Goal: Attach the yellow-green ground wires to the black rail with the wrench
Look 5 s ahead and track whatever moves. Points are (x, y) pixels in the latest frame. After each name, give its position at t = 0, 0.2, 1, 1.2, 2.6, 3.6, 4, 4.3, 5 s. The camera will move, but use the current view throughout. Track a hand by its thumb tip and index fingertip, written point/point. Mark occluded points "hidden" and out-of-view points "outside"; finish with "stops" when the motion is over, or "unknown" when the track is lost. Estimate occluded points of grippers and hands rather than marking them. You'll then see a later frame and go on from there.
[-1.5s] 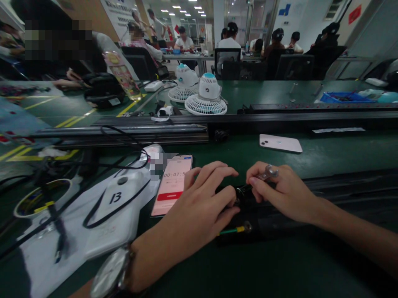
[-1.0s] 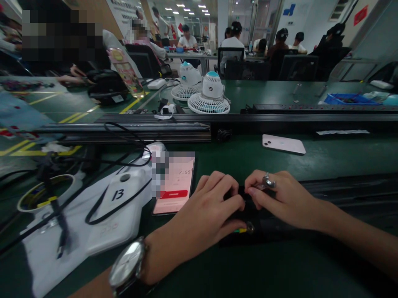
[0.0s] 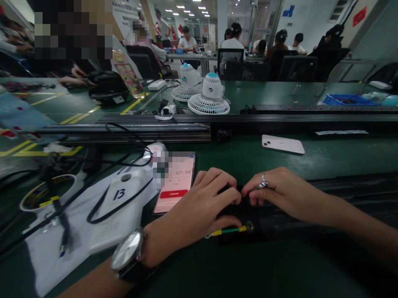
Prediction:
small metal socket wrench: (259, 186) (260, 184) (257, 182) (257, 182) (259, 183) (259, 187) (261, 177) (260, 178) (257, 182)
left hand: (240, 223)/(237, 205) (242, 222)/(235, 203) (242, 227)/(236, 206) (242, 229)/(236, 207) (239, 226)/(234, 204) (245, 225)/(233, 207) (238, 208)/(231, 201) (225, 198)/(231, 199) (227, 201)/(233, 200)
right hand: (251, 192)/(243, 202) (248, 192)/(245, 202) (248, 187)/(244, 195) (248, 189)/(245, 200) (249, 190)/(246, 201) (247, 195)/(241, 202) (250, 183)/(254, 200) (250, 185)/(257, 203) (247, 188)/(251, 204)

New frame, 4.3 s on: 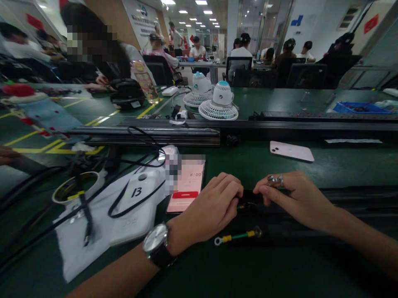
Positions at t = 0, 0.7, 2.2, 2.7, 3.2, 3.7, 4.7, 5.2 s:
small metal socket wrench: (271, 182) (267, 185) (271, 189) (270, 185) (267, 186) (269, 186) (263, 189) (268, 184)
right hand: (261, 188)/(268, 206) (258, 191)/(261, 207) (260, 194)/(255, 202) (260, 190)/(259, 202) (258, 192)/(261, 206) (259, 194)/(255, 202) (263, 193)/(252, 200) (261, 189)/(258, 197)

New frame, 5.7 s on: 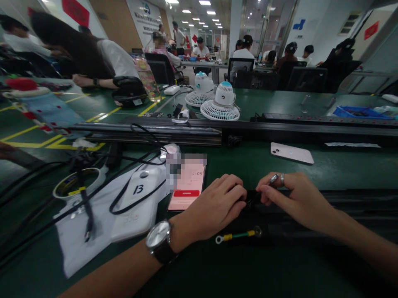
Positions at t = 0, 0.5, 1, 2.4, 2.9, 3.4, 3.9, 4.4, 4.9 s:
right hand: (261, 189)/(262, 202) (260, 188)/(261, 200) (265, 194)/(256, 199) (259, 191)/(259, 201) (260, 193)/(257, 202) (259, 193)/(259, 203) (262, 194)/(258, 202) (264, 193)/(259, 201) (267, 187)/(258, 194)

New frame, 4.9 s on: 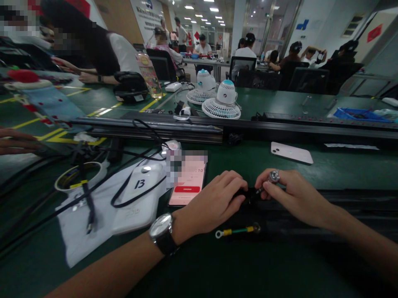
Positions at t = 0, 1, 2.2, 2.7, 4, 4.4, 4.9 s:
small metal socket wrench: (267, 183) (264, 180) (260, 179) (258, 177) (256, 188) (250, 192) (254, 194)
right hand: (266, 184)/(257, 191) (263, 180)/(258, 188) (261, 183)/(253, 178) (258, 183)/(252, 180) (260, 189)/(256, 205) (252, 199)/(247, 204) (254, 203)/(252, 206)

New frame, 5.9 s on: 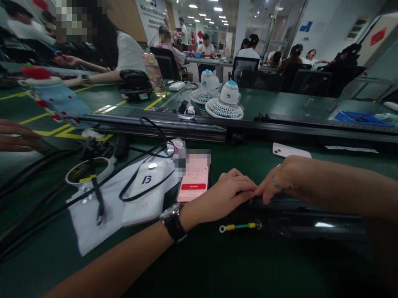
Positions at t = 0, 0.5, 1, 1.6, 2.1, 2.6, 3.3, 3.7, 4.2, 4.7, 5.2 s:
small metal socket wrench: hidden hidden (268, 192) (266, 186) (264, 185) (263, 186) (261, 182) (258, 181) (259, 182) (256, 178) (256, 179)
left hand: (255, 195)/(262, 202) (260, 200)/(261, 201) (264, 199)/(266, 196) (260, 193)/(264, 191) (256, 188)/(266, 185) (256, 188)/(268, 185) (261, 188)/(262, 187) (260, 188)/(264, 186) (260, 189)/(261, 188) (260, 190)/(256, 184) (261, 189)/(255, 185)
right hand: (279, 193)/(268, 210) (280, 197)/(269, 212) (271, 198)/(270, 197) (271, 180)/(271, 190) (270, 176)/(273, 186) (268, 174)/(274, 183) (273, 171)/(260, 177) (271, 173)/(257, 178) (264, 176)/(261, 181) (264, 177)/(255, 182) (265, 176)/(256, 184)

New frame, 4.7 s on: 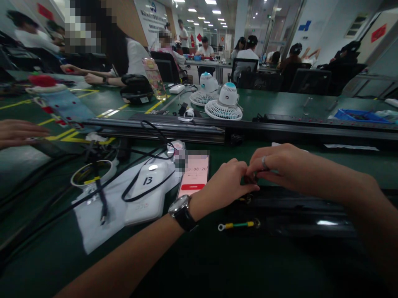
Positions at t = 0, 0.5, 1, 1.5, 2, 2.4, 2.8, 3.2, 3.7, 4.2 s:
left hand: (257, 189)/(254, 183) (258, 189)/(252, 184) (256, 189)/(251, 186) (255, 191)/(250, 189) stops
right hand: (260, 176)/(251, 182) (261, 175)/(252, 183) (258, 178)/(254, 186) (256, 179)/(252, 189) (257, 183)/(248, 190) (257, 182)/(248, 182) (257, 182)/(254, 183) (259, 184)/(252, 186) (259, 182)/(254, 184) (260, 180)/(256, 182)

